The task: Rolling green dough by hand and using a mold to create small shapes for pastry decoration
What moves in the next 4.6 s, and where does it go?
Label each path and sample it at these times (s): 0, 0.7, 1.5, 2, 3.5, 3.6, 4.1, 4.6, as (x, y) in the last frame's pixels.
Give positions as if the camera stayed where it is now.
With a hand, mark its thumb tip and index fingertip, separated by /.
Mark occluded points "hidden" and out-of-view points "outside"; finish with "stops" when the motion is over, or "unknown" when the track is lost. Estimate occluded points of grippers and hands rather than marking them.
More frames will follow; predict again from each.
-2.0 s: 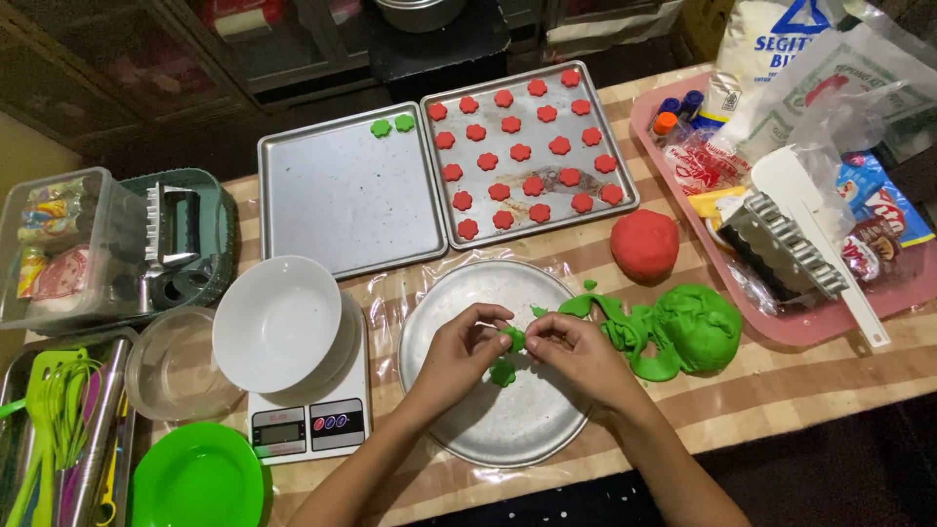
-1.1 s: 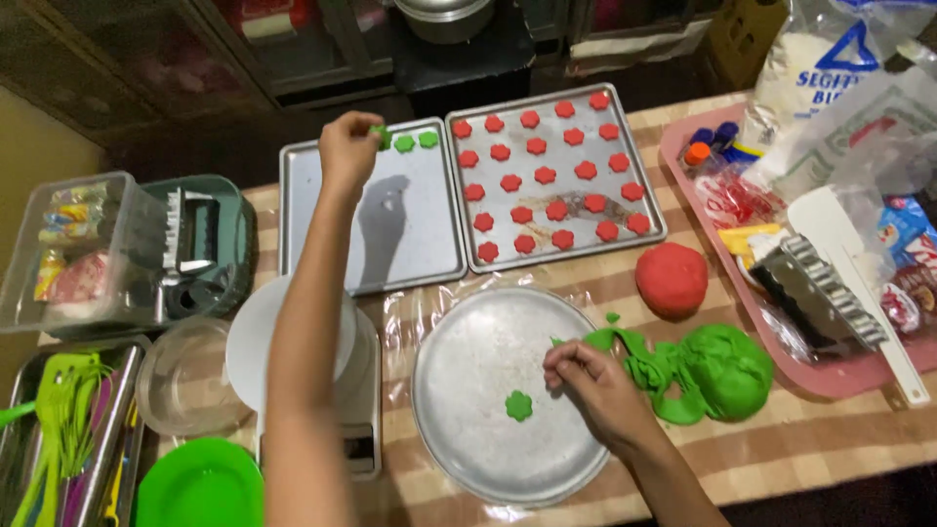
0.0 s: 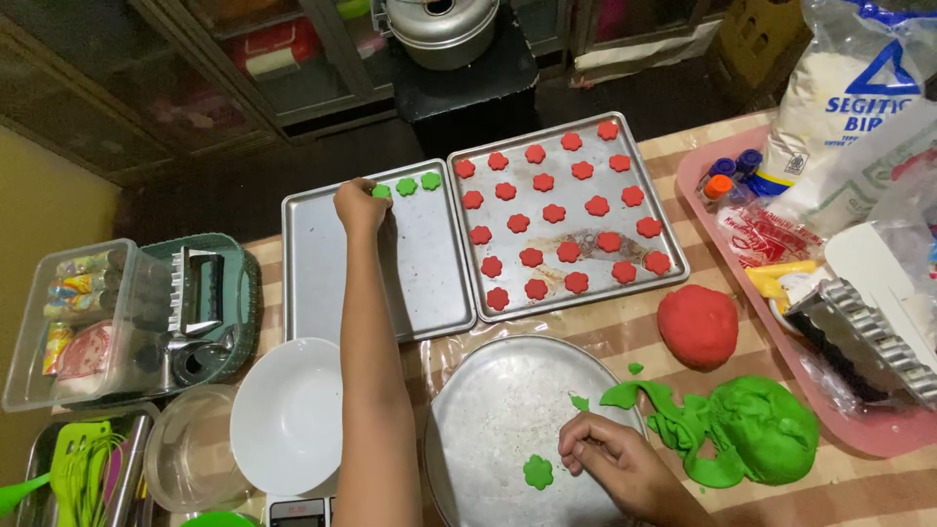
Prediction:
green flower-shaped dough piece: (537, 471) (537, 471) (536, 467) (534, 465) (353, 198) stops
left hand: (389, 202)/(376, 186) (420, 164)/(419, 144) (542, 479)/(546, 465) (531, 484)/(540, 450) (336, 199)/(345, 190) (341, 202)/(347, 192) (350, 162)/(346, 154) (493, 401)/(500, 362)
right hand: (571, 445)/(568, 456) (573, 440)/(565, 439) (584, 468)/(568, 471) (585, 464)/(571, 473) (590, 456)/(572, 464) (588, 457)/(572, 463) (597, 449)/(582, 434) (585, 423)/(561, 406)

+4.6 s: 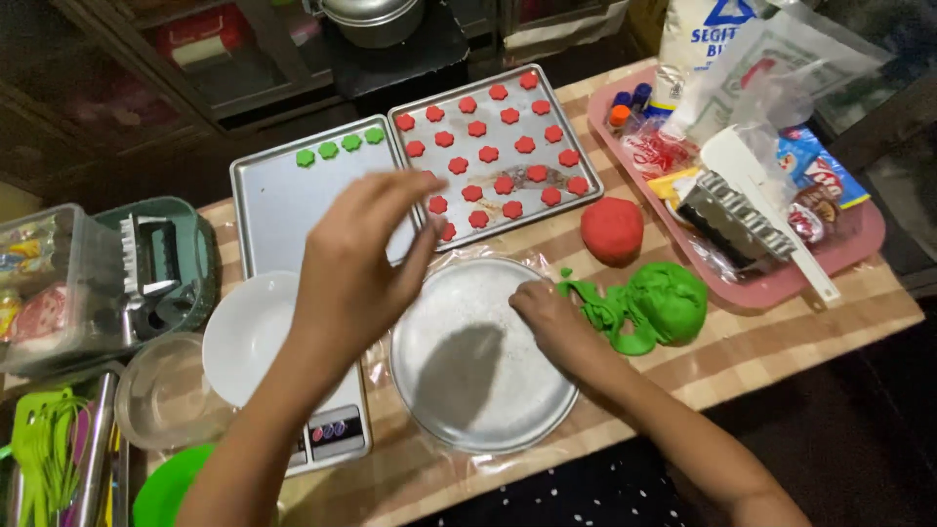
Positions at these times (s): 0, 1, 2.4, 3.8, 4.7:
small lump of green dough scraps: (606, 312) (583, 291) (502, 365) (526, 410) (513, 398)
left hand: (440, 217)/(443, 183) (563, 429)/(569, 410) (477, 336)/(511, 300) (524, 419)/(550, 389) (466, 366)/(461, 348)
right hand: (533, 318)/(512, 306) (558, 330)/(556, 281) (504, 345)/(494, 331) (562, 420)/(539, 365) (507, 374)/(499, 380)

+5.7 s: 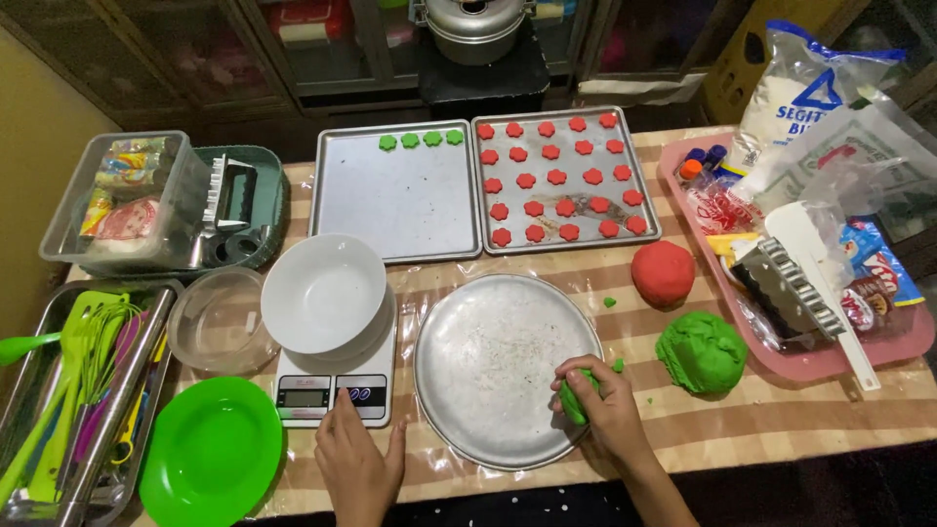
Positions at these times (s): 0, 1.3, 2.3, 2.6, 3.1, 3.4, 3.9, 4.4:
small lump of green dough scraps: (575, 397) (566, 391) (352, 300) stops
left hand: (401, 422)/(343, 390) (551, 353)/(556, 344) (367, 303)/(345, 269) (517, 399)/(519, 365) (537, 437)/(527, 400) (573, 434)/(577, 391) (450, 379)/(454, 363) (340, 320)/(330, 300)
right hand: (569, 372)/(560, 378) (581, 395)/(556, 336) (716, 367)/(721, 334) (632, 337)/(607, 304) (630, 396)/(623, 389) (630, 383)/(625, 376) (594, 409)/(594, 379) (691, 371)/(739, 350)

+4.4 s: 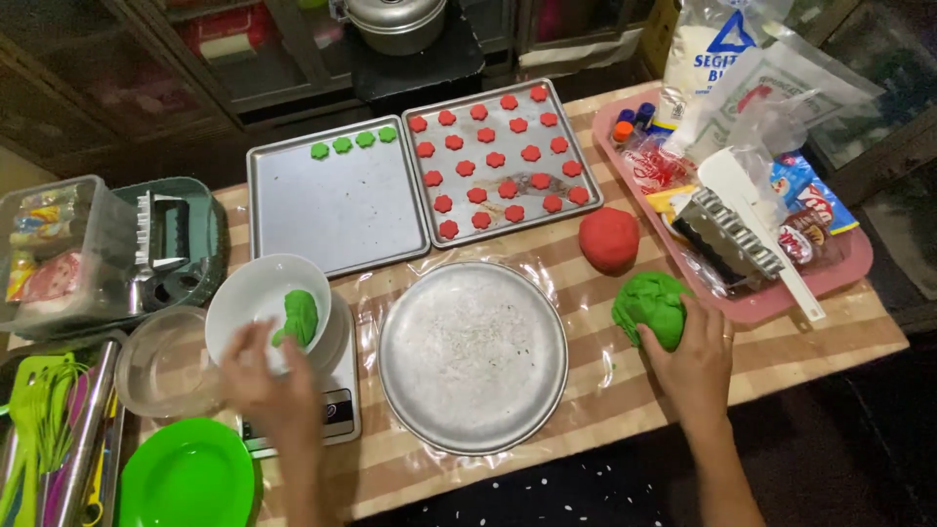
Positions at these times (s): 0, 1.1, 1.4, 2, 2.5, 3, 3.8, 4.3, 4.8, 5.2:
small lump of green dough scraps: (300, 316) (300, 316) (300, 316) (300, 316) (300, 316) (300, 316) (308, 301) (285, 295) (516, 353) (518, 344)
left hand: (285, 337)/(270, 319) (665, 321)/(661, 293) (649, 316)/(659, 295) (591, 320)/(604, 305) (261, 342)/(251, 326) (492, 431)/(497, 445) (320, 301)/(311, 285) (293, 312)/(304, 288) (532, 372)/(522, 325) (489, 343)/(507, 279)
right hand: (643, 326)/(682, 297) (676, 324)/(681, 308) (706, 332)/(710, 318) (609, 333)/(604, 312) (578, 376)/(566, 365) (562, 389)/(550, 381) (558, 394)/(548, 384) (556, 382)/(543, 377) (514, 314)/(479, 301) (538, 324)/(509, 347)

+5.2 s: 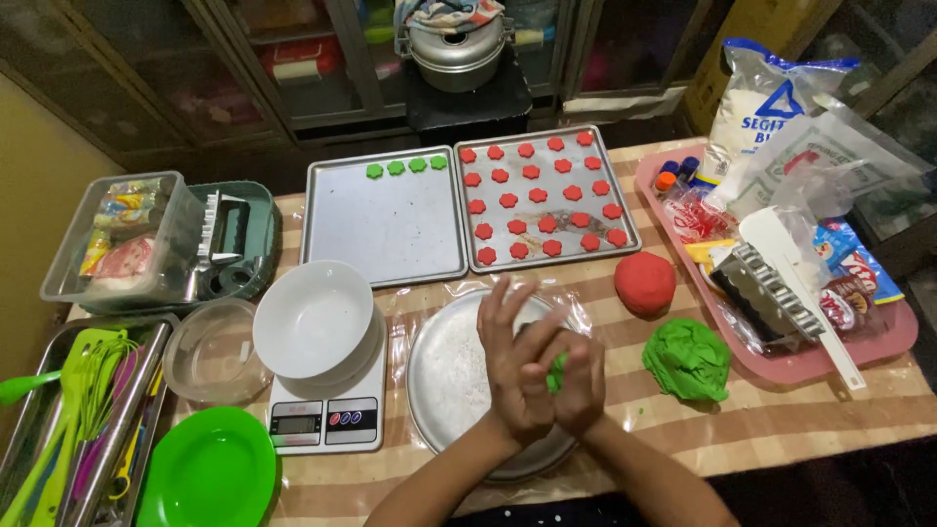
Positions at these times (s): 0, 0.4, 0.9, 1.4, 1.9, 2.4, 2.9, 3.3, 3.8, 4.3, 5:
small lump of green dough scraps: (555, 370) (537, 326) (501, 304) (522, 314) (499, 318) (538, 257) (499, 296) (492, 297) (517, 299) (488, 321) (499, 324)
left hand: (529, 365)/(550, 307) (572, 321)/(564, 303) (469, 264)/(490, 249) (536, 310)/(546, 266) (441, 295)/(478, 334) (450, 274)/(474, 237) (540, 286)/(521, 281) (471, 280)/(489, 283) (541, 294)/(555, 261) (428, 279)/(466, 309) (449, 267)/(445, 213)
right hand: (575, 354)/(541, 375) (599, 267)/(527, 253) (512, 322)/(481, 258) (546, 297)/(503, 291) (498, 342)/(494, 258) (527, 269)/(516, 202) (539, 271)/(542, 193) (491, 305)/(468, 257) (550, 259)/(522, 269) (518, 314)/(495, 307) (500, 288)/(489, 310)

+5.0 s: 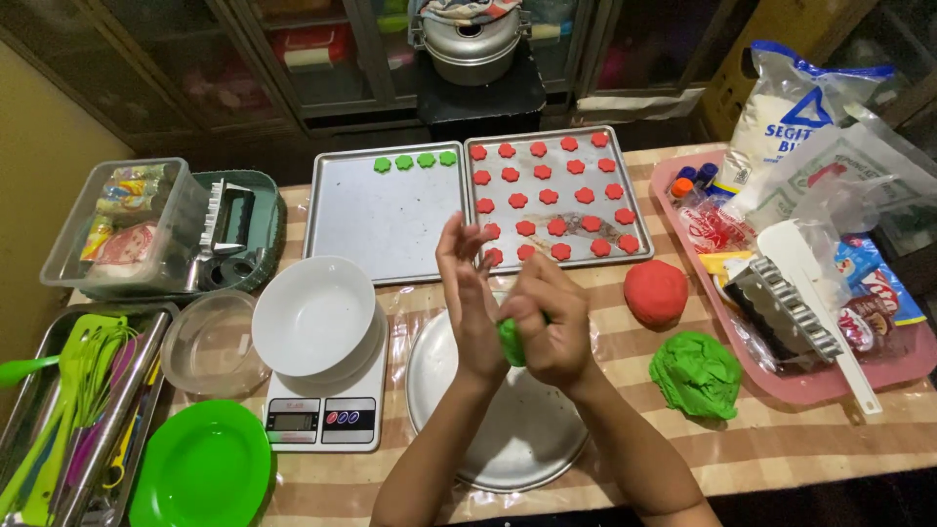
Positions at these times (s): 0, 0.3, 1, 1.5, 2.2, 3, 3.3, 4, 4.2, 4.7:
small lump of green dough scraps: (512, 340) (566, 324) (512, 308) (522, 336) (536, 338) (505, 318) (530, 329) (483, 321) (522, 334) (514, 353)
left hand: (460, 274)/(457, 215) (590, 347)/(579, 270) (486, 265)/(462, 211) (545, 304)/(550, 336) (525, 295)/(543, 232) (462, 273)/(449, 225) (465, 277)/(510, 241) (431, 273)/(468, 296) (494, 291)/(528, 248) (424, 298)/(434, 219)
right hand: (513, 298)/(500, 319) (584, 335)/(554, 289) (573, 315)/(570, 244) (596, 272)/(599, 192) (551, 289)/(514, 317) (536, 301)/(483, 253) (582, 293)/(519, 320) (495, 344)/(494, 326) (544, 329)/(538, 341) (497, 327)/(501, 347)

